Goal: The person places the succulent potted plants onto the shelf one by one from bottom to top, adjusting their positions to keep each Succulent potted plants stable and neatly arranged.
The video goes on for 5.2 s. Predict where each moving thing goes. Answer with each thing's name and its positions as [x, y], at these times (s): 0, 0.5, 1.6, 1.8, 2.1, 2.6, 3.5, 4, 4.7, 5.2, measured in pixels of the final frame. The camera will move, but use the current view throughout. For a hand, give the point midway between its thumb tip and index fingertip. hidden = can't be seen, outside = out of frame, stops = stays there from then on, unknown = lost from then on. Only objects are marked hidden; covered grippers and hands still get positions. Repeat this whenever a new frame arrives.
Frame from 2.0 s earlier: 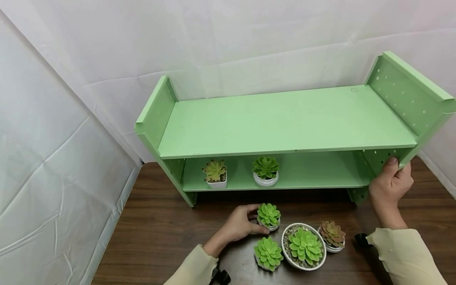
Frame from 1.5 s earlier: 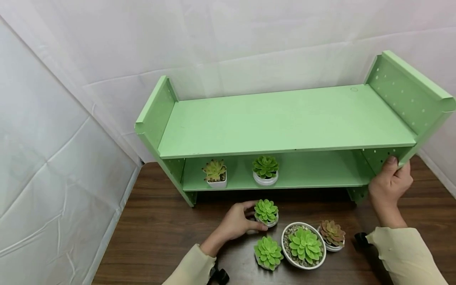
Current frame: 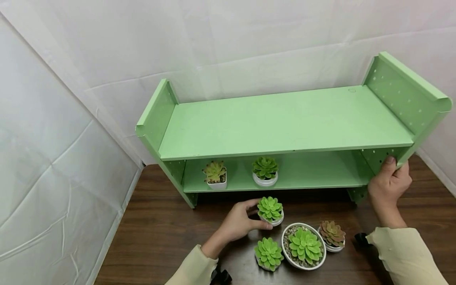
small green succulent in round white pot: [271, 211] [271, 210] [278, 210] [280, 210] [282, 211] [283, 209] [288, 205] [293, 204] [294, 199] [296, 194]
left hand: [270, 209] [270, 209] [278, 209] [279, 209] [281, 210] [283, 208] [289, 205] [292, 203] [293, 197] [295, 194]

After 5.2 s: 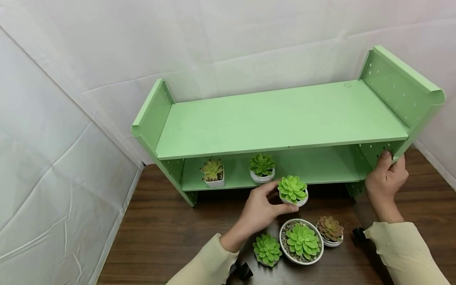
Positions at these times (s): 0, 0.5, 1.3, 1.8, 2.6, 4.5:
small green succulent in round white pot: [293, 191] [300, 189] [304, 186] [305, 184] [309, 182] [314, 175]
left hand: [292, 190] [299, 189] [302, 186] [303, 185] [307, 182] [310, 175]

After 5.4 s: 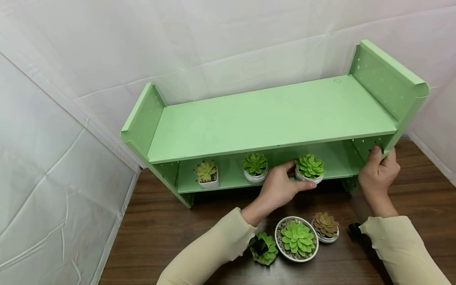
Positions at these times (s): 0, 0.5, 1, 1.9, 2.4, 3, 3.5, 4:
small green succulent in round white pot: [310, 169] [310, 167] [311, 165] [314, 162] stops
left hand: [308, 170] [307, 167] [307, 166] [311, 164] [312, 165] [308, 163] [305, 169] [300, 183]

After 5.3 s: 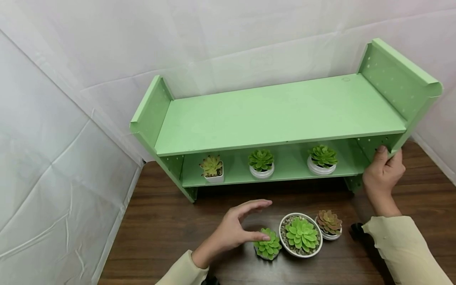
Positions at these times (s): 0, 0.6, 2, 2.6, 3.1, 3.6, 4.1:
left hand: [270, 217] [264, 228] [266, 239] [268, 240] [267, 240] [265, 239] [261, 235]

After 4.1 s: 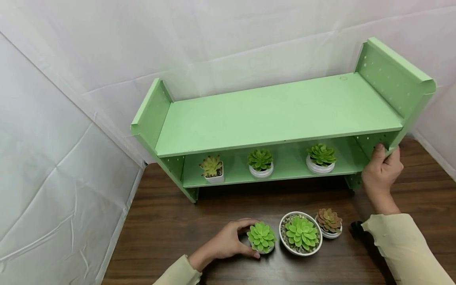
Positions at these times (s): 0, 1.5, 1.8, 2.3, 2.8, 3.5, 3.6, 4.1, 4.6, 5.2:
small green succulent in round white pot: [261, 237] [250, 221] [246, 213] [242, 206] [233, 198] [222, 186] [222, 186] [215, 177] [209, 169] [202, 156]
left hand: [262, 234] [251, 219] [249, 213] [244, 207] [235, 199] [225, 189] [224, 188] [219, 182] [213, 174] [207, 161]

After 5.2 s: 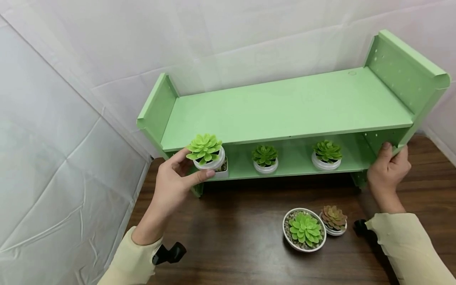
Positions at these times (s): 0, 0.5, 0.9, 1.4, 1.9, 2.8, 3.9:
small green succulent in round white pot: [207, 151] [202, 141] [200, 135] [197, 127] [200, 123] [203, 121] [204, 121]
left hand: [211, 156] [208, 148] [206, 143] [204, 134] [206, 130] [210, 129] [201, 130]

